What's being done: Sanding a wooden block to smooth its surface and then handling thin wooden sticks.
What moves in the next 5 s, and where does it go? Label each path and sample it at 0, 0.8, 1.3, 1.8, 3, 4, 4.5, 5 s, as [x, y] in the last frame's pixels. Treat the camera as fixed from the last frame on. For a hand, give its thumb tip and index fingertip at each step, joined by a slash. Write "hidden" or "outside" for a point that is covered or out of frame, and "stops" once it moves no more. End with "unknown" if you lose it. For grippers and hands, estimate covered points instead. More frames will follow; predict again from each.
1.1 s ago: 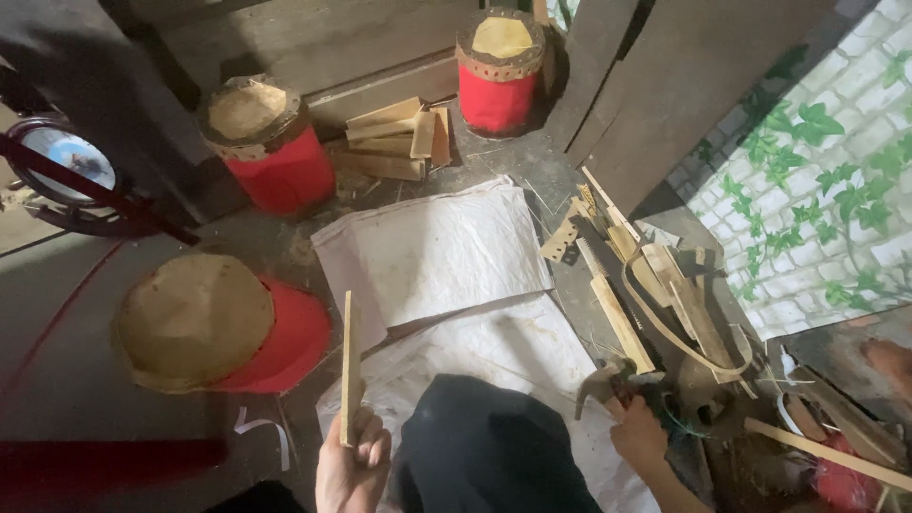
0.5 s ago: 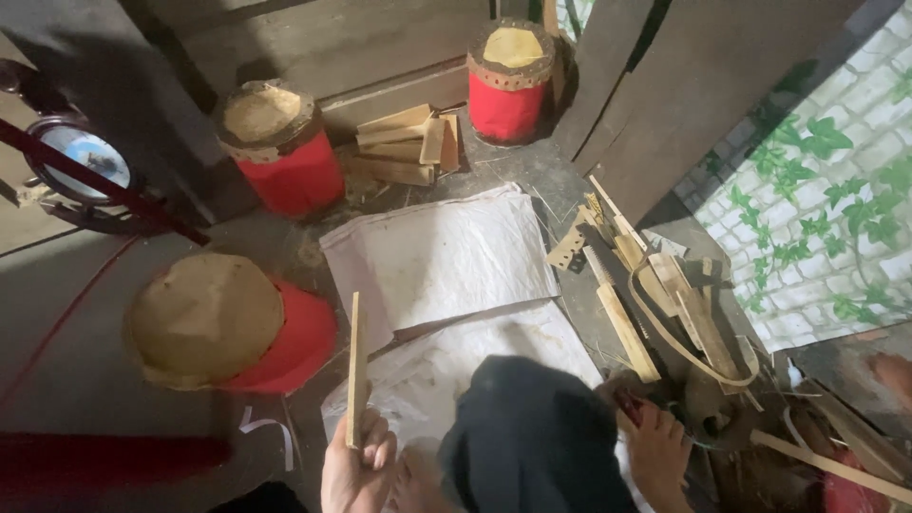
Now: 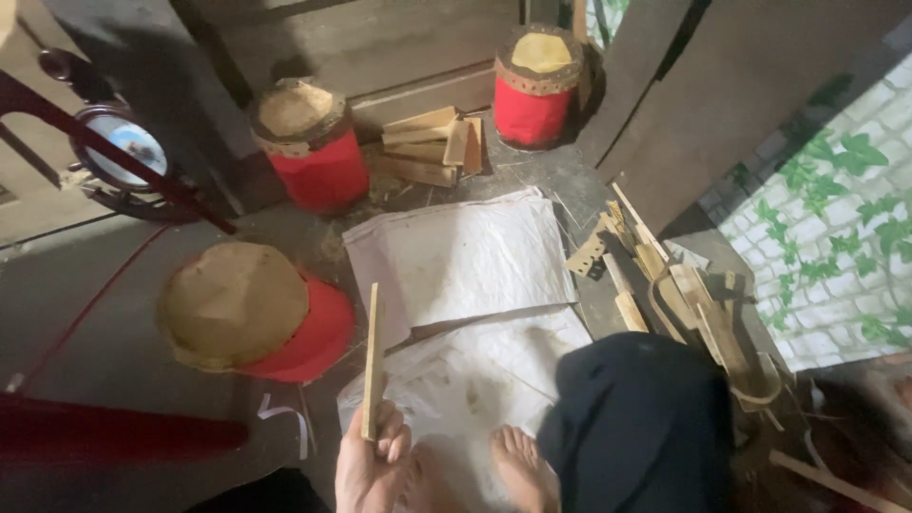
flat light wooden slat: [372, 361] [370, 365] [387, 361] [403, 350] [389, 368] hidden hidden [411, 343]
perforated tan leather strip: [589, 252] [589, 252] [589, 252] [589, 252] [594, 221] [623, 343] stops
thin dark hand tool: hidden hidden hidden hidden hidden [570, 215] [570, 242] [478, 289]
left hand: [382, 402]/[380, 390] [380, 403]/[377, 408] [388, 397]/[396, 383] [403, 383]/[411, 369] [386, 405]/[399, 378] unknown
right hand: [503, 456]/[498, 436] [513, 469]/[502, 443] [516, 465]/[498, 437] [664, 289]/[660, 283] [653, 193]/[651, 189] [574, 246]/[579, 224] [575, 256]/[577, 249] [471, 277]/[461, 286]

